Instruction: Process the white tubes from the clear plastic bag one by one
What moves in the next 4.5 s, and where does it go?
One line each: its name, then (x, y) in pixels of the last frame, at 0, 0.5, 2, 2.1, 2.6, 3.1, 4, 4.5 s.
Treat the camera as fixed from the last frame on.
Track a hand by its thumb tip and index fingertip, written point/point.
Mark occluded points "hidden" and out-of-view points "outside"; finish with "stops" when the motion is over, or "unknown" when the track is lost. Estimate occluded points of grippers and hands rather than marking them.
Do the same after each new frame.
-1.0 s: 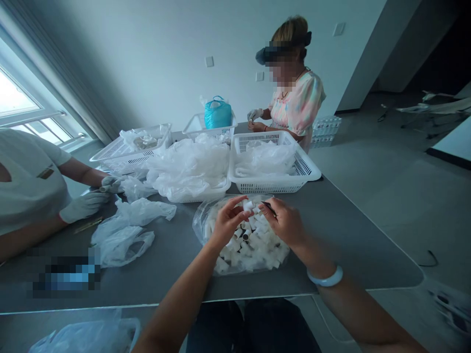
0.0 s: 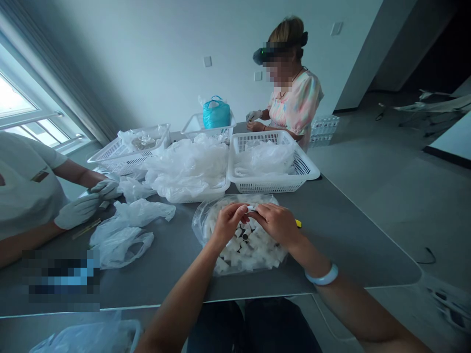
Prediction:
yellow-handled utility knife: (297, 224) (314, 224) (302, 223) stops
small white tube: (252, 208) (239, 205) (235, 205) (234, 204) (236, 204) stops
left hand: (247, 206)/(251, 208) (232, 197)/(244, 207) (231, 203)/(235, 203) (234, 205)/(235, 202) (239, 211)/(237, 196) (238, 208)/(239, 204) (241, 214)/(244, 198) (222, 206)/(223, 200)
right hand: (250, 213)/(258, 217) (271, 198)/(274, 205) (243, 212)/(236, 217) (244, 209)/(237, 211) (240, 204)/(239, 202) (242, 204)/(241, 203) (241, 204)/(241, 202) (236, 201)/(236, 195)

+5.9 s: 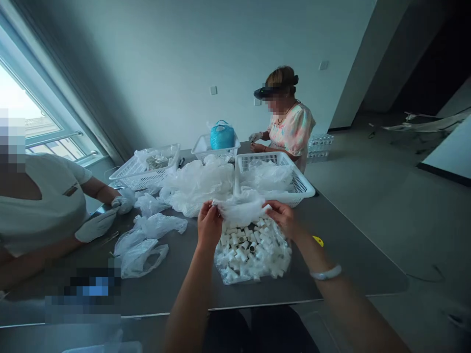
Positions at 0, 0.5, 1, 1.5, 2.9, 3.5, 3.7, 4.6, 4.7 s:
small white tube: (266, 209) (270, 226) (276, 223) (281, 220) hidden hidden hidden hidden hidden
thin white plastic bag: (240, 209) (266, 238) (272, 246) (270, 242) (225, 187) (209, 183) (211, 180) (219, 191) (219, 191)
left hand: (217, 203)/(214, 203) (265, 255)/(266, 257) (267, 262)/(263, 242) (267, 261)/(263, 258) (212, 181)/(216, 180) (223, 199)/(221, 195) (220, 199)/(218, 195) (251, 224)/(250, 228) (252, 227)/(252, 232)
right hand: (266, 209)/(263, 207) (274, 228)/(269, 224) (281, 231)/(275, 228) (280, 224)/(272, 217) (237, 181)/(234, 180) (214, 204)/(214, 200) (214, 200)/(214, 195) (252, 225)/(247, 229) (255, 229)/(251, 233)

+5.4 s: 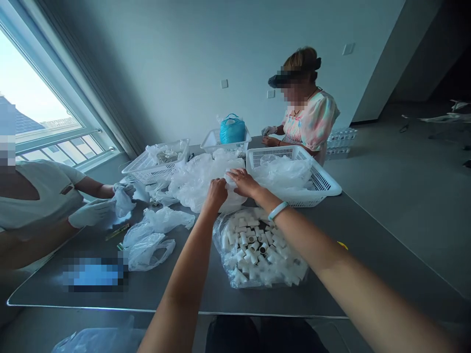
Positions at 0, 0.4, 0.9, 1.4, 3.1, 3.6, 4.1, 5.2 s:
left hand: (221, 189)/(227, 188) (236, 199)/(230, 205) (222, 186)/(218, 179) (217, 198)/(215, 186) unknown
right hand: (238, 188)/(225, 174) (233, 182)/(225, 176) (227, 177)/(225, 177) (233, 197)/(228, 195) unknown

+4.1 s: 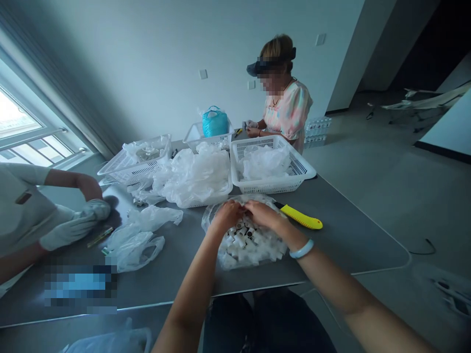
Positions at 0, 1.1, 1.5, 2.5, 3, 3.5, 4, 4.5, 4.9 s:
left hand: (239, 215)/(240, 214) (239, 216)/(244, 209) (242, 211)/(245, 206) (241, 208)/(245, 203) (243, 210)/(247, 205) (239, 209)/(245, 204) (240, 207)/(242, 202) (246, 211)/(242, 199) (246, 209)/(245, 206)
right hand: (248, 212)/(243, 214) (249, 210)/(244, 209) (250, 208)/(241, 205) (251, 205)/(243, 202) (252, 213)/(244, 223) (248, 216)/(243, 221) (251, 202)/(247, 202) (248, 204)/(246, 203) (249, 208)/(246, 204)

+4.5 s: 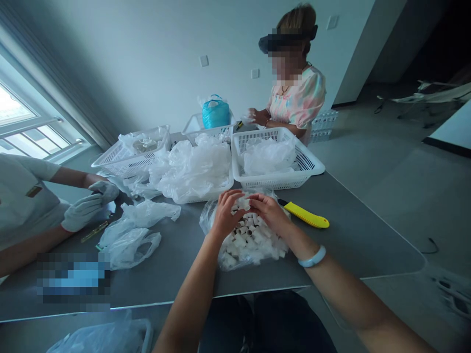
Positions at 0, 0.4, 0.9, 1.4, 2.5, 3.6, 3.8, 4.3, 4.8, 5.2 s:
yellow-handled utility knife: (305, 214) (305, 214) (305, 214) (305, 214) (305, 214) (288, 199) (278, 208) (255, 204) (293, 214) (296, 219)
left hand: (247, 208)/(244, 196) (247, 206)/(246, 203) (245, 207)/(247, 203) (243, 204)/(242, 201) (246, 205)/(242, 201) (243, 205)/(243, 202) (242, 205)/(243, 201) (245, 206)/(247, 201) (246, 207)/(250, 200) (248, 210)/(252, 201)
right hand: (249, 201)/(247, 199) (251, 206)/(247, 201) (251, 209)/(240, 211) (249, 203)/(248, 204) (248, 203)/(243, 199) (288, 203)/(278, 195) (269, 200)/(257, 188) (258, 204)/(249, 199) (249, 206)/(254, 206) (251, 208)/(259, 213)

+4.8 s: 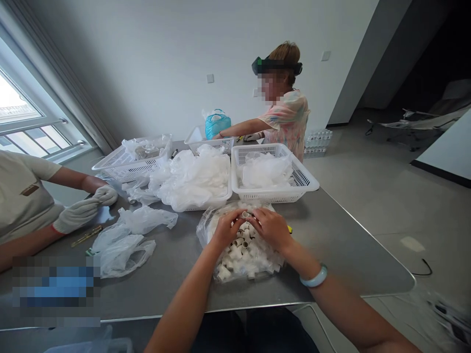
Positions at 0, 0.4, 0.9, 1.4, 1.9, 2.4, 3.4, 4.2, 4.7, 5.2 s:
yellow-handled utility knife: (288, 228) (291, 233) (293, 232) (293, 234) (295, 234) (295, 233) (295, 233) (264, 223) stops
left hand: (243, 219)/(247, 212) (245, 221)/(250, 213) (249, 222)/(252, 214) (248, 222)/(250, 214) (249, 223)/(252, 213) (250, 225)/(253, 213) (249, 222)/(252, 212) stops
right hand: (247, 218)/(251, 218) (248, 220)/(256, 225) (250, 220)/(258, 226) (249, 221)/(258, 227) (251, 219)/(261, 225) stops

